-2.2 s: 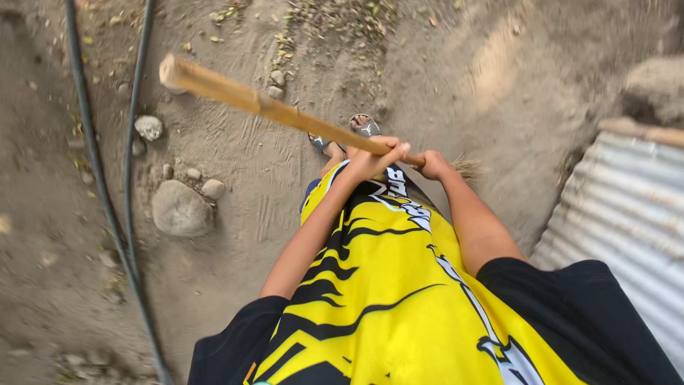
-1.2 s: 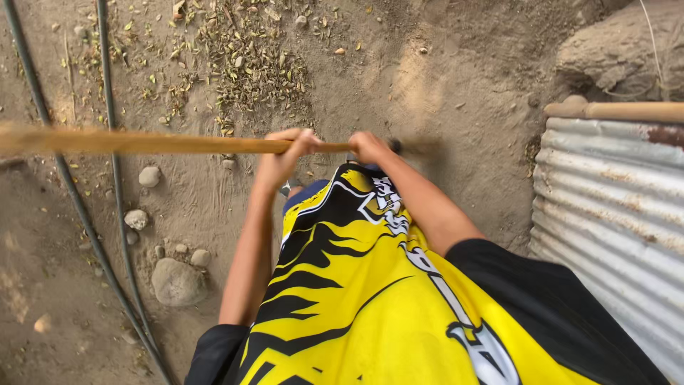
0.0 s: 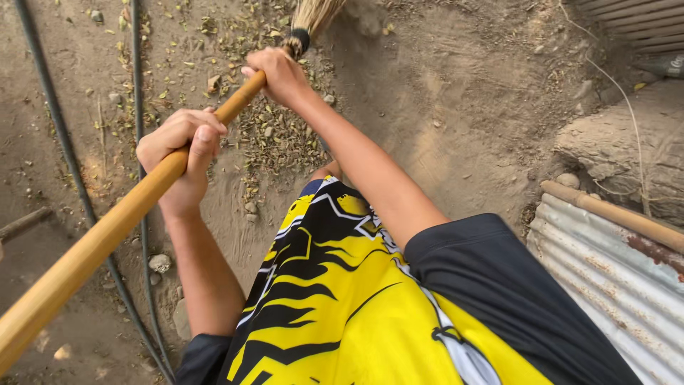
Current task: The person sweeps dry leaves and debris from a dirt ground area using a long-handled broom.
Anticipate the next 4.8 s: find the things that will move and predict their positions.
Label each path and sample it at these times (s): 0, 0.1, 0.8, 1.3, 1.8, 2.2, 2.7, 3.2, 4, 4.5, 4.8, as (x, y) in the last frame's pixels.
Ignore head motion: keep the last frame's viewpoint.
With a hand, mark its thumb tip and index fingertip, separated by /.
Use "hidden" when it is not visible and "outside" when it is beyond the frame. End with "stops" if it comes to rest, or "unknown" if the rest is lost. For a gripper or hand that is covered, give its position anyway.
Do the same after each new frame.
long wooden-handled broom: (233, 107) (224, 99) outside outside outside outside outside outside outside outside outside
left hand: (207, 122)/(209, 145) (185, 113)/(194, 138) outside outside outside outside unknown
right hand: (245, 69)/(261, 76) (241, 61)/(260, 72) outside outside/(412, 2) outside outside outside outside outside outside outside

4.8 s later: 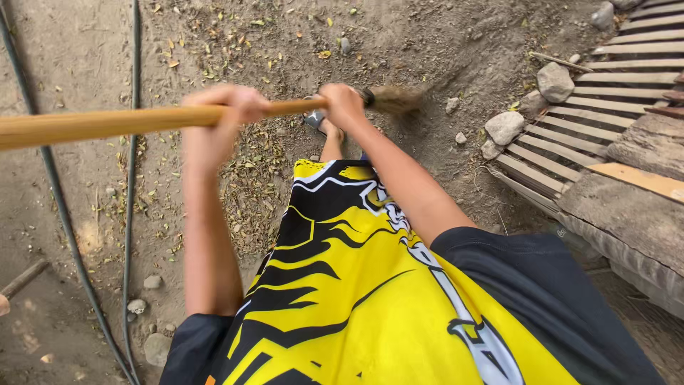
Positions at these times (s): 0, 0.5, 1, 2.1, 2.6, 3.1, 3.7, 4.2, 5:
long wooden-handled broom: (276, 108) (230, 102) (181, 94) (248, 89) (213, 50) outside outside outside outside
left hand: (246, 97)/(254, 112) (231, 72)/(238, 94) (93, 65)/(112, 98) (269, 59)/(274, 76) (122, 3)/(133, 35) outside outside outside outside
right hand: (317, 100)/(323, 102) (313, 124)/(321, 123) (254, 81)/(264, 92) (343, 112)/(345, 110) (282, 50)/(284, 54) outside outside outside outside

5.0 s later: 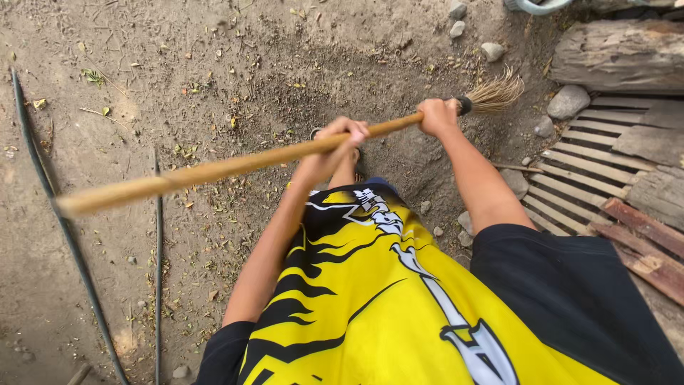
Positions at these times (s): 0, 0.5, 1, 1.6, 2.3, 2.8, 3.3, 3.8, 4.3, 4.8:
long wooden-handled broom: (331, 142) (293, 140) (277, 140) (207, 160) (246, 148) (279, 115) (195, 69) (252, 32) outside outside
left hand: (365, 134)/(362, 137) (260, 148)/(262, 155) (238, 155)/(246, 166) (155, 182)/(157, 208) (196, 160)/(209, 177) (233, 112)/(248, 123) (107, 56)/(133, 88) outside outside outside
right hand: (418, 120)/(419, 122) (340, 111)/(351, 119) (313, 102)/(326, 110) (237, 125)/(252, 127) (280, 118)/(291, 118) (335, 95)/(340, 96) (229, 49)/(245, 50) (328, 1)/(342, 5) outside outside

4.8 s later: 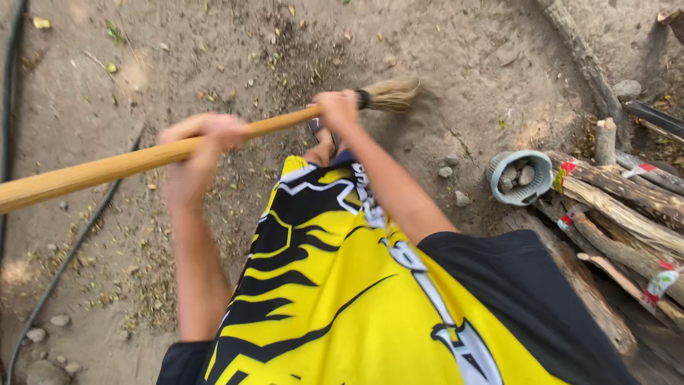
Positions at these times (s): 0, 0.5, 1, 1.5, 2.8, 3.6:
long wooden-handled broom: (267, 125) (367, 82) (465, 86) (523, 56) outside outside
left hand: (224, 130)/(235, 133) (346, 49)/(352, 70) (538, 60)/(531, 77) (602, 10)/(589, 34) outside outside
right hand: (310, 105)/(316, 108) (410, 84)/(414, 86) (456, 73)/(458, 80) (529, 61)/(529, 71) outside outside

